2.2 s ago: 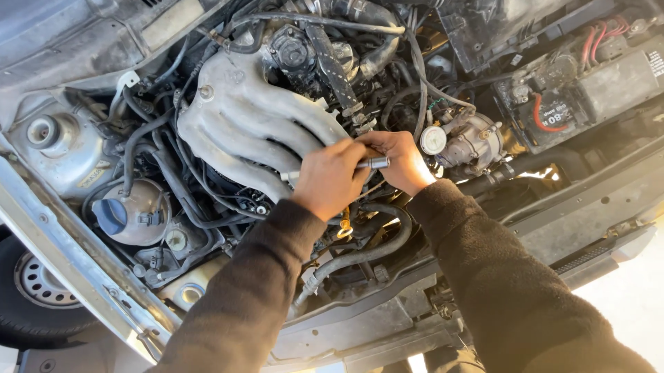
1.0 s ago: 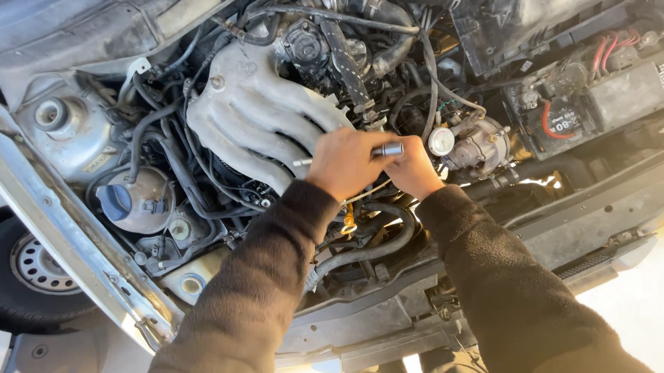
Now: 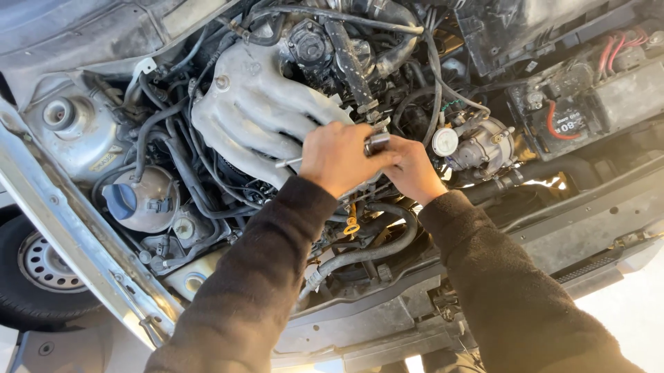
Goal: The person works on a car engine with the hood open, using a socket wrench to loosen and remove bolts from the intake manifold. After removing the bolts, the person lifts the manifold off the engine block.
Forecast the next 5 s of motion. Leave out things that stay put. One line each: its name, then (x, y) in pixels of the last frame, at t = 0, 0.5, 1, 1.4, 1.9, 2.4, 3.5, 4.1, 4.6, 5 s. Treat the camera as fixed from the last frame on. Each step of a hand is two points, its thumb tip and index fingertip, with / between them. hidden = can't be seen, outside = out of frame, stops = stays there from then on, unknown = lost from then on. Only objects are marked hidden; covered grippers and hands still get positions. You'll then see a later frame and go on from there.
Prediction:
chrome socket extension bar: (333, 151) (326, 140) (325, 149) (323, 149) (338, 162) (324, 149) (300, 187) outside outside (165, 368)
long L-shaped hex key: hidden hidden hidden hidden hidden hidden hidden outside outside (226, 330)
left hand: (400, 160)/(369, 145) (371, 141)/(358, 138) (374, 146)/(363, 140) (381, 151)/(355, 149) (399, 170)/(373, 152) (366, 154)/(368, 137) (327, 163)/(318, 172) outside outside (186, 358)/(191, 351)
right hand: (378, 158)/(370, 148) (367, 162)/(363, 152) (373, 151)/(372, 148) (368, 161)/(369, 151) (375, 152)/(369, 146) (377, 157)/(374, 150) (363, 183)/(364, 171) (278, 343)/(275, 337) (269, 350)/(254, 339) (305, 320)/(301, 297)

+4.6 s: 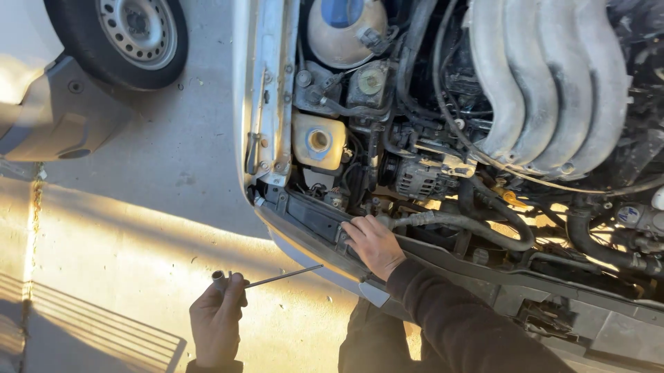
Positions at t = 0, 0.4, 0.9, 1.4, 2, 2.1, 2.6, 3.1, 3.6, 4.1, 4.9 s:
chrome socket extension bar: (219, 287) (352, 190) (610, 89) (580, 94) (573, 94) (573, 94) (564, 99) (581, 101) (614, 171) (658, 166) (656, 92)
long L-shaped hex key: (276, 278) (420, 199) hidden hidden hidden hidden hidden hidden hidden (623, 111) (595, 108)
left hand: (235, 278)/(247, 288) (376, 195)/(375, 193) (623, 106)/(658, 94) (599, 111)/(609, 108) (587, 116)/(607, 112) (591, 118)/(610, 111) (573, 131)/(608, 107) (611, 131)/(632, 99) (632, 116)/(638, 138) (609, 103)/(641, 124) (626, 106)/(617, 97)
right hand: (349, 243)/(345, 226) (427, 241)/(439, 220) (581, 170)/(614, 157) (599, 140)/(570, 129) (583, 131)/(565, 134) (585, 129)/(567, 133) (591, 126)/(561, 138) (572, 128)/(585, 111) (603, 126)/(606, 118) outside/(654, 183) outside

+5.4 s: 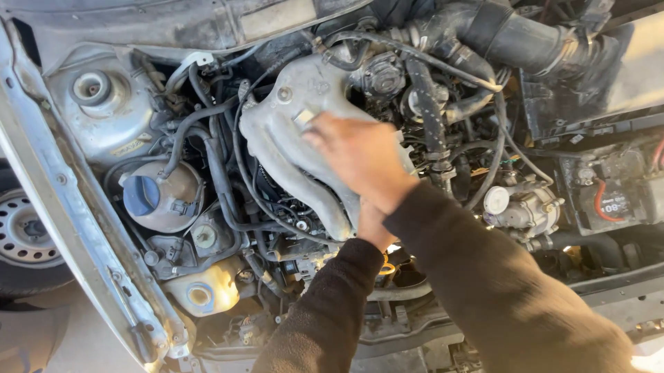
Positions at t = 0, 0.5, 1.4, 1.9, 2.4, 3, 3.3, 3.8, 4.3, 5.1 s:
chrome socket extension bar: (334, 144) (421, 191) (419, 195) (424, 190) (423, 191) (421, 190) (416, 190) (421, 189) (427, 192) (420, 193)
long L-shaped hex key: hidden hidden (412, 188) (425, 184) (418, 183) (411, 185) (417, 183) (419, 173) (418, 182) (427, 186)
left hand: (405, 191)/(402, 176) (401, 181)/(438, 155) (408, 196)/(399, 188) (429, 197)/(418, 183) (415, 180)/(425, 156) (416, 198)/(402, 191) (407, 203)/(408, 186) (429, 177)/(418, 158) (410, 181)/(391, 182) (422, 205)/(422, 190)
right hand: (320, 133)/(330, 124) (412, 193)/(413, 184) (409, 192)/(408, 192) (410, 188)/(410, 187) (409, 188)/(411, 185) (409, 188)/(407, 186) (406, 189)/(403, 185) (406, 188)/(405, 189) (413, 188)/(410, 183) (408, 191)/(401, 188)

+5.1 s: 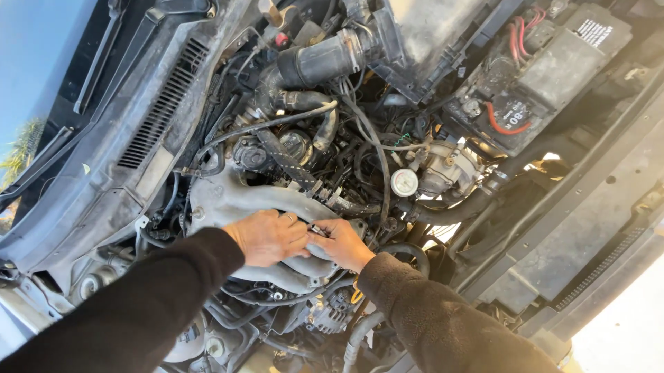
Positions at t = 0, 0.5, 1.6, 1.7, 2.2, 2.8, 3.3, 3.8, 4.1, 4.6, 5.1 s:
left hand: (300, 251)/(294, 240) (293, 212)/(291, 231) (297, 260)/(292, 235) (297, 260)/(291, 240) (301, 219)/(289, 229) (308, 245)/(293, 243) (311, 222)/(296, 244) (301, 244)/(283, 240) (306, 240)/(300, 250) (296, 228)/(284, 242) (310, 230)/(292, 239)

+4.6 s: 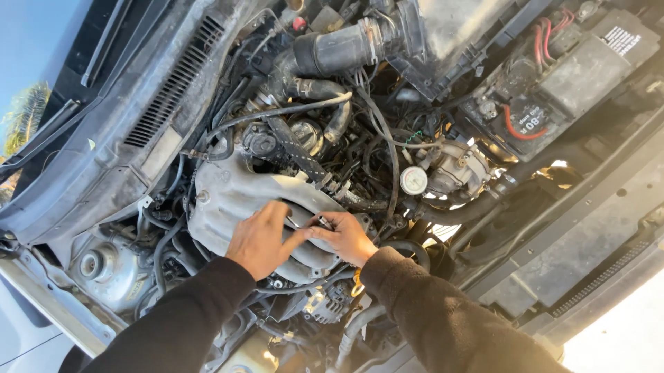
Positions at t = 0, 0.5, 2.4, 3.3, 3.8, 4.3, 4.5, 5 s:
chrome socket extension bar: (327, 223) (324, 223) (312, 211) (307, 215) (309, 214) (309, 219) (308, 216) (295, 229)
long L-shaped hex key: (306, 224) hidden (295, 212) (286, 217) hidden hidden hidden (294, 229)
left hand: (299, 217)/(285, 231) (313, 220)/(293, 228) unknown
right hand: (308, 232)/(307, 229) (309, 232)/(307, 228) (298, 221)/(296, 219) (291, 223)/(292, 219) (292, 225)/(290, 216) (291, 227)/(292, 219) (293, 225)/(295, 217) (310, 237)/(306, 225)

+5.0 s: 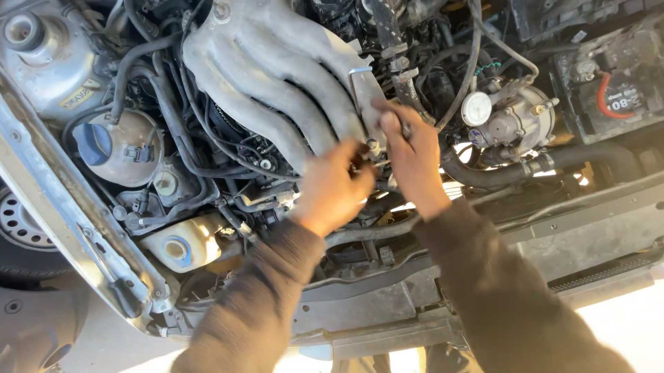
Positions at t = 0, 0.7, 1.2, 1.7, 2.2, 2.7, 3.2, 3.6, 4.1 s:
chrome socket extension bar: (354, 105) (325, 113) (374, 59) (377, 77) (374, 64) (370, 63) (376, 33) (349, 50) (188, 233)
long L-shaped hex key: (357, 99) (357, 99) (362, 87) (357, 84) (354, 80) (351, 78) (355, 62) (324, 71) (163, 254)
left hand: (372, 161)/(365, 151) (337, 130)/(327, 135) (364, 92)/(355, 79) (361, 97)/(352, 84) (361, 89)/(353, 72) (358, 88)/(350, 75) (361, 64)/(354, 44) (339, 85)/(327, 68) (201, 253)/(193, 243)
right hand: (380, 116)/(375, 104) (371, 120)/(400, 90) (397, 81)/(391, 93) (383, 78)/(376, 87) (386, 73)/(371, 84) (385, 69)/(377, 82) (388, 75)/(374, 90) (396, 101)/(403, 89) (368, 197)/(370, 188)

